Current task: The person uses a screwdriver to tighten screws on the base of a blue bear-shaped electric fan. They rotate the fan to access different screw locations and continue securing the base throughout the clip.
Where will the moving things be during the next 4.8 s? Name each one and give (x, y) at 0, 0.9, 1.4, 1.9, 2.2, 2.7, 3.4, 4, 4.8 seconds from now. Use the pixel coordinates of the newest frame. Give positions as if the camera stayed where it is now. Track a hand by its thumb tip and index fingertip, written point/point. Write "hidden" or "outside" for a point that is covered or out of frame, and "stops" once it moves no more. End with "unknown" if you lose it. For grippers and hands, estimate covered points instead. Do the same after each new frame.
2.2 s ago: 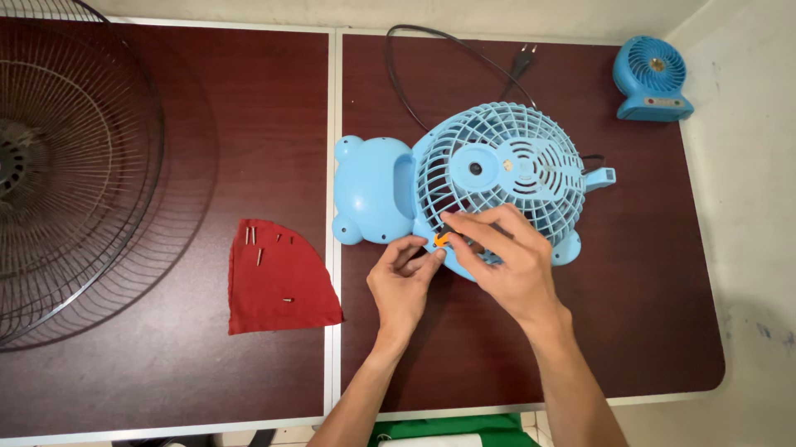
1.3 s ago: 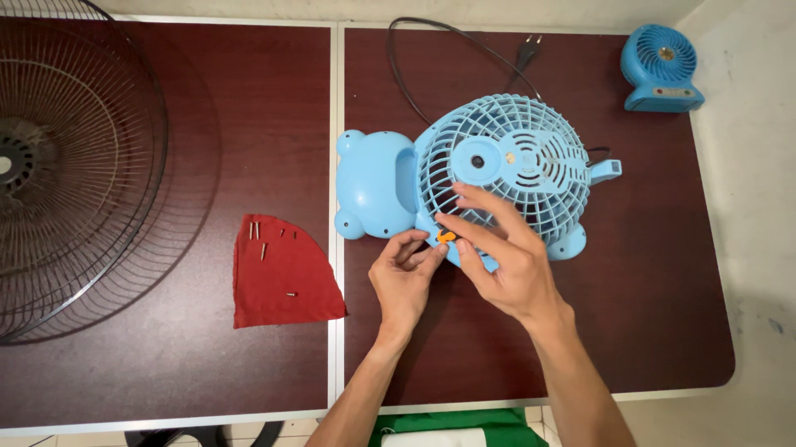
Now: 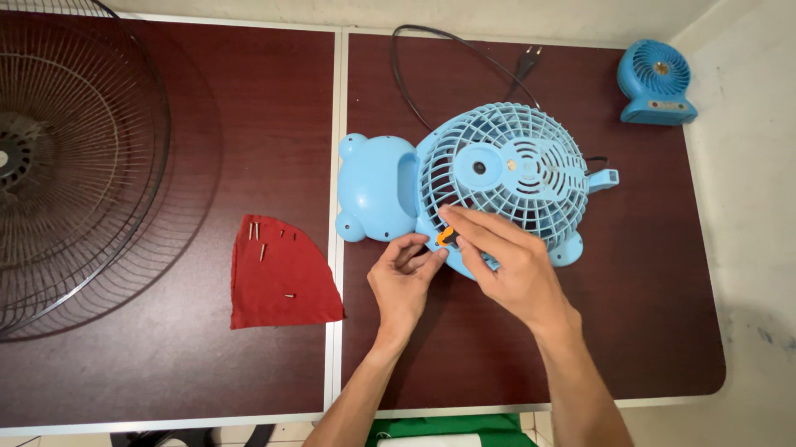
right hand: (459, 238)/(447, 208) (454, 237)/(456, 215) (457, 236)/(460, 216) (445, 232)/(463, 216) (452, 235)/(460, 212) (452, 232)/(465, 210) (449, 234)/(463, 218) stops

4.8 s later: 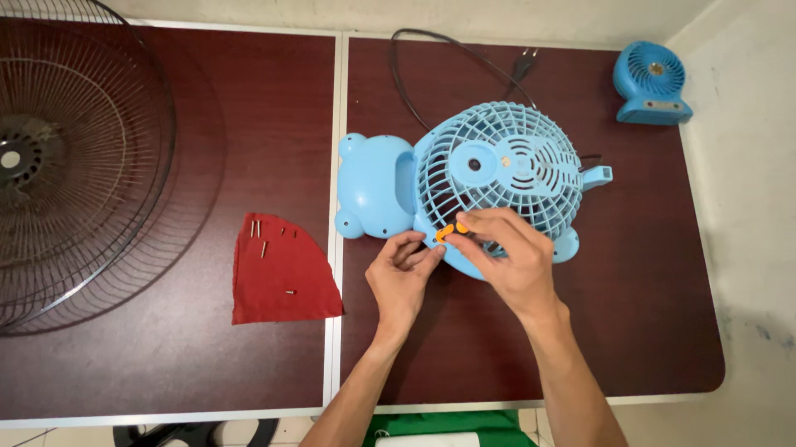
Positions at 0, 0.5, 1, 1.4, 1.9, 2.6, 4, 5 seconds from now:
blue bear-shaped fan: (478, 185) (478, 185) (478, 185) (478, 185) (475, 190) (474, 190) (435, 166) (435, 166)
orange and black screwdriver: (450, 231) (449, 228) (447, 232) (452, 231) (509, 232) (595, 194) (426, 241) (363, 247)
left hand: (438, 249)/(423, 235) (438, 249)/(425, 237) (437, 249)/(423, 238) (437, 249)/(424, 238) (432, 254)/(421, 248) (486, 268)/(412, 223) (328, 254)/(322, 240) (230, 245)/(226, 237)
right hand: (451, 238)/(464, 216) (443, 233)/(462, 209) (450, 235)/(455, 211) (442, 232)/(463, 217) (546, 224)/(551, 217) (610, 221)/(611, 200) (454, 258)/(446, 239) (390, 259)/(385, 242)

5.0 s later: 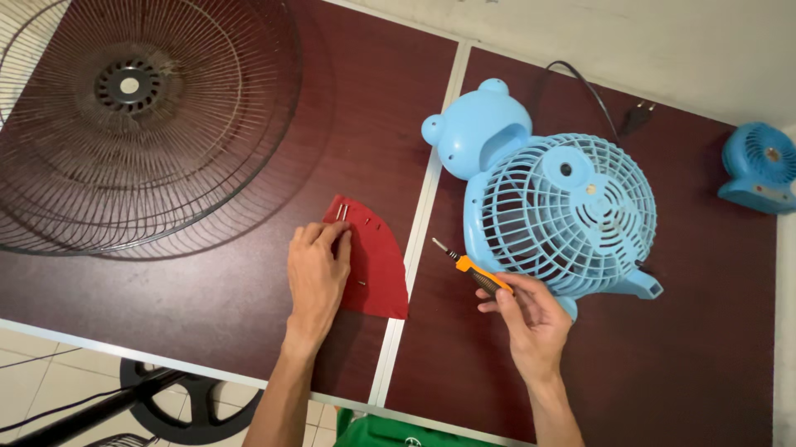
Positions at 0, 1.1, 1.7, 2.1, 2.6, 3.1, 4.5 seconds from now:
orange and black screwdriver: (476, 272) (641, 348) (652, 343) (645, 331) (629, 325) (621, 320) (616, 326)
left hand: (348, 232)/(345, 223) (568, 331)/(577, 315) (572, 326)/(584, 315) (567, 322)/(571, 318) (562, 324)/(564, 316) (561, 324)/(568, 314) (570, 339)/(576, 313)
right hand: (502, 292)/(500, 274) (683, 360)/(690, 339) (664, 351)/(688, 323) (635, 333)/(666, 306) (623, 329)/(643, 301) (606, 323)/(641, 312) (616, 333)/(639, 327)

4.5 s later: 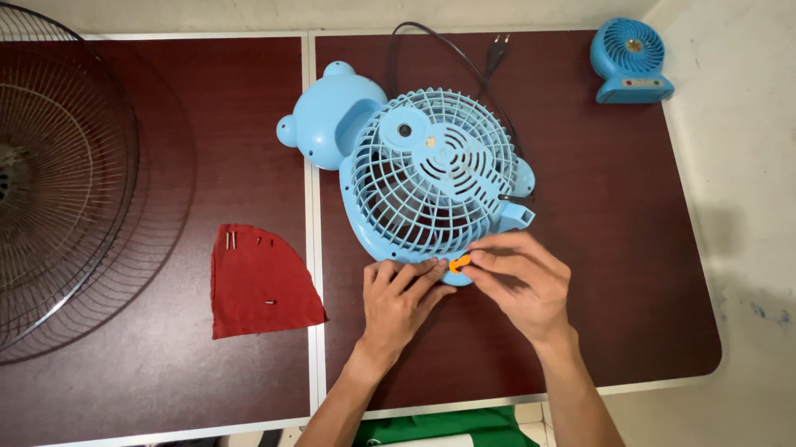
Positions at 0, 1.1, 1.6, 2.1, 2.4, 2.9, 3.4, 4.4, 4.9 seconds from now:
left hand: (453, 287)/(444, 261) (451, 281)/(446, 257) (449, 275)/(447, 249) (444, 280)/(443, 254) (442, 278)/(441, 259) (440, 279)/(441, 260) stops
right hand: (467, 268)/(478, 255) (463, 264)/(466, 249) (445, 277)/(455, 258) (454, 276)/(464, 259) (455, 273)/(463, 254) (448, 271)/(468, 250) (451, 270)/(460, 253) (455, 267)/(468, 246) (451, 271)/(471, 254)

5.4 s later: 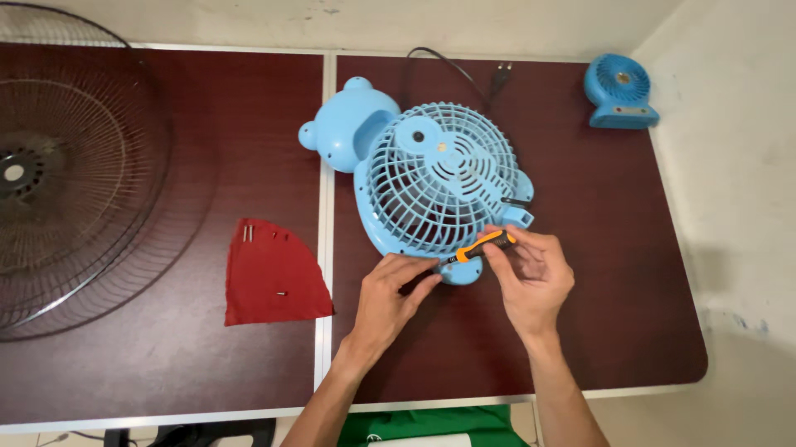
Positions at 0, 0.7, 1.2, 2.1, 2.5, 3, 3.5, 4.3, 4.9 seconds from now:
orange and black screwdriver: (479, 247) (363, 247) (345, 243) (399, 252) (467, 264) (514, 268) (515, 258) (505, 254) (501, 258)
long silver screw: (251, 233) (251, 233) (280, 242) (341, 261) (412, 277) (473, 277) hidden hidden hidden
left hand: (437, 281)/(435, 260) (258, 259)/(251, 247) (215, 234)/(210, 218) (325, 257)/(315, 243) (411, 277)/(405, 264) (481, 281)/(476, 270) (490, 274)/(484, 262) (484, 275)/(475, 258) (481, 275)/(472, 258)
right hand: (490, 247)/(508, 228) (377, 244)/(391, 225) (358, 242)/(372, 222) (417, 250)/(439, 232) (486, 266)/(512, 251) (519, 277)/(538, 258) (515, 264)/(532, 245) (512, 261)/(517, 238) (508, 259)/(516, 242)

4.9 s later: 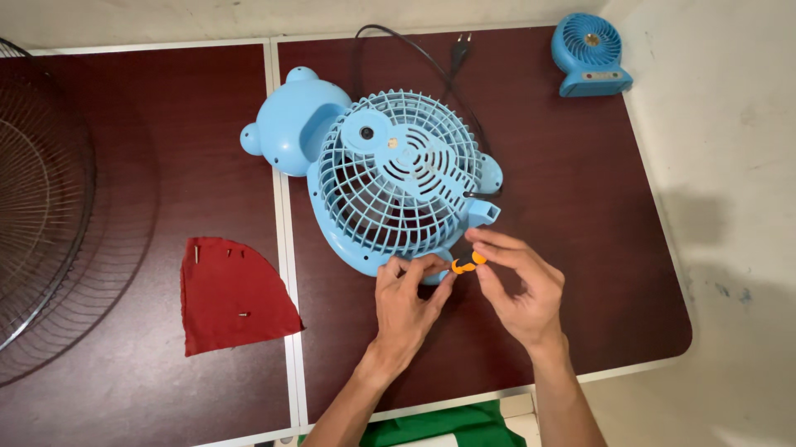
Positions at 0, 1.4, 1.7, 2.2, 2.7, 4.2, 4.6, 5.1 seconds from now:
right hand: (475, 263)/(480, 246) (471, 255)/(494, 235) (459, 260)/(488, 245) (454, 260)/(495, 246) (465, 260)/(497, 248) (467, 260)/(497, 254) (476, 277)/(467, 246) (462, 254)/(484, 234)

